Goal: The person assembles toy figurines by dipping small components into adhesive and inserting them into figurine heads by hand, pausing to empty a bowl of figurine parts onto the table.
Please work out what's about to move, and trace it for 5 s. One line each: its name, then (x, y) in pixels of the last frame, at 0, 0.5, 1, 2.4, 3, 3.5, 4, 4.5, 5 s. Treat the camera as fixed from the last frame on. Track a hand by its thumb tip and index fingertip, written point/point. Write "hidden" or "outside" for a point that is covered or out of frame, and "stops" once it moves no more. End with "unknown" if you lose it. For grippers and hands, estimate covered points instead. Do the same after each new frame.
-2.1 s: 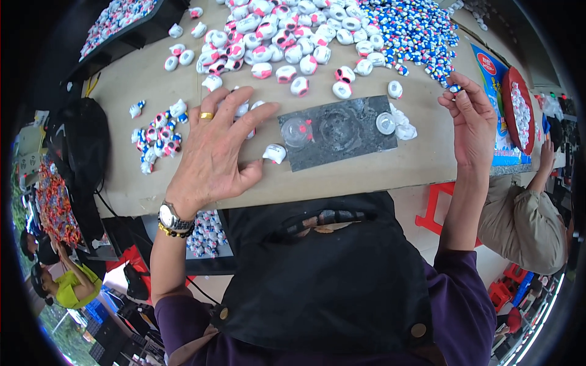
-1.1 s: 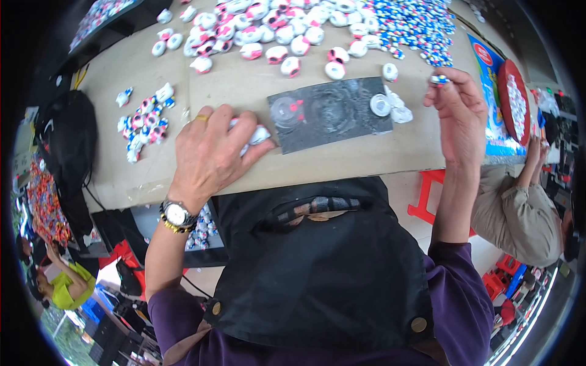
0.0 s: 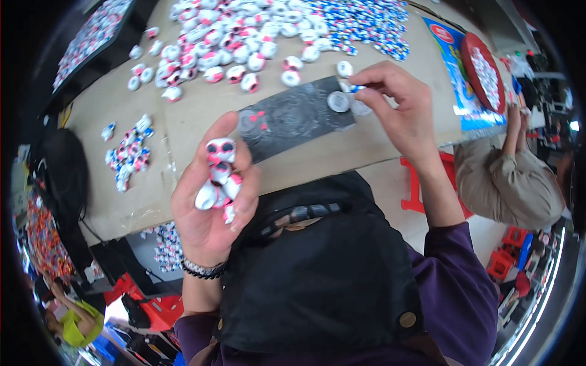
bunch of white and pink figurine heads: (220, 178) (263, 190) (306, 160) (187, 169) (149, 189) (222, 188) (256, 195) (291, 175) (313, 153)
small blue figurine body: (356, 89) (344, 102) (355, 86) (194, 134) hidden hidden hidden hidden hidden
small blue figurine body: hidden hidden hidden hidden (409, 59) (372, 78) (342, 100) (343, 100) (342, 117)
left hand: (196, 154)/(237, 114) (241, 158)/(277, 146) (298, 126)/(318, 121) (190, 151)/(189, 139) (120, 169)/(141, 145) (196, 153)/(229, 155) (240, 158)/(274, 139) (279, 137)/(310, 131) (312, 129)/(320, 117)
right hand: (362, 90)/(357, 79) (353, 101)/(350, 95) (360, 90)/(359, 83) (374, 64)/(378, 42) (417, 54)/(408, 52) (376, 84)/(369, 77) (359, 102)/(354, 97) (363, 105)/(351, 99) (350, 114)/(350, 107)

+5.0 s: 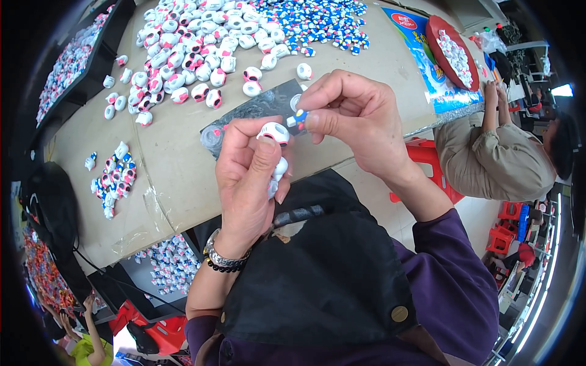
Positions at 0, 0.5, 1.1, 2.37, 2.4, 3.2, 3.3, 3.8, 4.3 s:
bunch of white and pink figurine heads: (275, 157) (269, 158) (167, 190) (213, 211) (217, 209) (255, 182) (256, 180) (266, 167) (271, 175)
small blue figurine body: (299, 118) (293, 142) (160, 155) (150, 166) stops
small blue figurine body: hidden hidden hidden (299, 100) (299, 100) (309, 95) (308, 90) (311, 97) (286, 140)
left hand: (268, 134)/(279, 122) (286, 155)/(277, 139) (153, 173)/(158, 161) (171, 185)/(216, 167) (176, 185)/(223, 163) (242, 141)/(267, 132) (240, 142)/(265, 127) (245, 129)/(281, 121) (256, 138)/(283, 129)
right hand: (305, 113)/(305, 107) (299, 142)/(303, 138) (352, 51)/(360, 40) (310, 95)/(307, 89) (309, 97)/(306, 91) (318, 92)/(311, 86) (316, 88)/(310, 84) (316, 96)/(312, 88) (292, 140)/(289, 130)

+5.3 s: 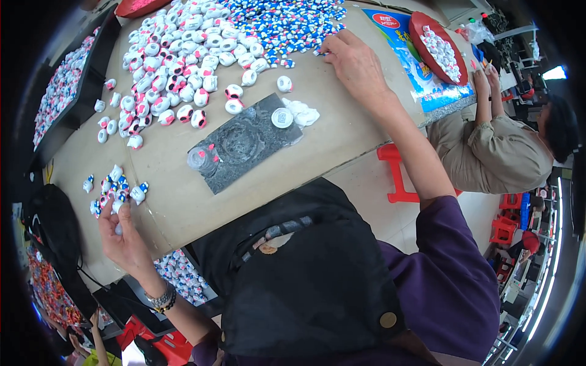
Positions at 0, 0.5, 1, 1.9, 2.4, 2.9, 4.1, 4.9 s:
bunch of white and pink figurine heads: (119, 218) (141, 239) (211, 226) (236, 212) (248, 191) (256, 176) hidden (211, 240)
small blue figurine body: hidden (345, 62) (297, 104) (282, 116) (285, 102) (268, 146) hidden hidden
left hand: (122, 203)/(112, 198) (135, 228)/(122, 202) (178, 194)/(220, 178) (222, 185)/(244, 174) (237, 163)/(254, 149) (254, 163)/(253, 144) (135, 209)/(121, 199) (213, 233)/(210, 205)
right hand: (328, 57)/(327, 49) (347, 59)/(342, 57) (302, 99)/(289, 97) (290, 110)/(287, 106) (292, 104)/(288, 97) (273, 145)/(268, 137) (316, 49)/(317, 43) (327, 60)/(322, 53)

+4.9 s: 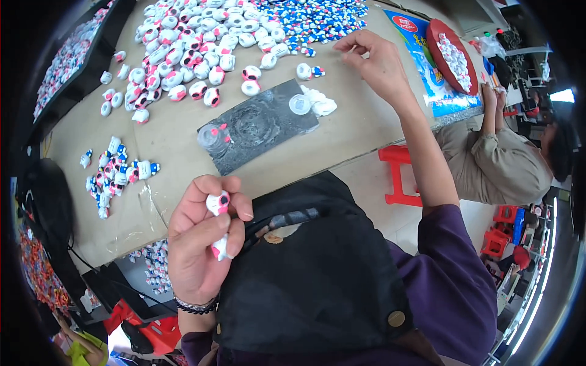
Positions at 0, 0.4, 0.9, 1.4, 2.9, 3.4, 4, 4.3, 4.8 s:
bunch of white and pink figurine heads: (219, 224) (241, 192) (245, 195) (254, 198) (272, 164) (281, 139) (267, 159) (159, 168) (184, 188)
small blue figurine body: (318, 71) (328, 69) (323, 90) (306, 100) (314, 87) (297, 126) (277, 154) (164, 156) hidden
left hand: (221, 216)/(221, 186) (220, 158)/(258, 142) (218, 164)/(261, 156) (240, 172)/(269, 164) (269, 149)/(277, 133) (286, 144)/(275, 130) (274, 163)/(262, 149) (160, 175)/(153, 164) (110, 177)/(99, 173)
right hand: (349, 54)/(344, 47) (327, 69)/(321, 62) (323, 89)/(320, 81) (305, 104)/(311, 95) (320, 88)/(320, 84) (303, 128)/(303, 121) (285, 151)/(284, 145) (335, 47)/(331, 36) (326, 51)/(325, 44)

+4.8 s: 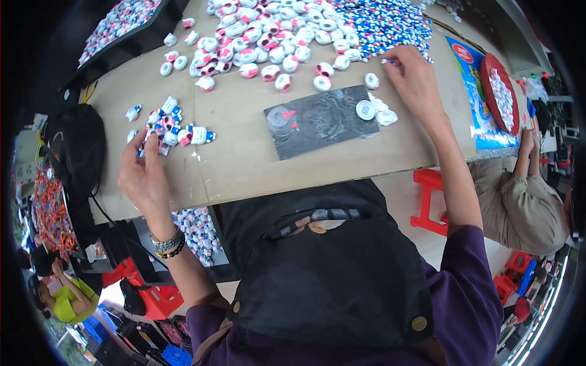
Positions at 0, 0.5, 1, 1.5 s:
bunch of white and pink figurine heads: (237, 162) (278, 196) (328, 246) (317, 200)
small blue figurine body: (387, 61) (389, 89) (372, 105) (366, 108)
left hand: (152, 137)/(140, 131) (257, 202)/(272, 142) (333, 207)/(340, 205) (325, 205)/(330, 193)
right hand: (388, 63)/(388, 56) (393, 92)/(385, 81) (377, 106)/(375, 98) (375, 105)/(370, 101)

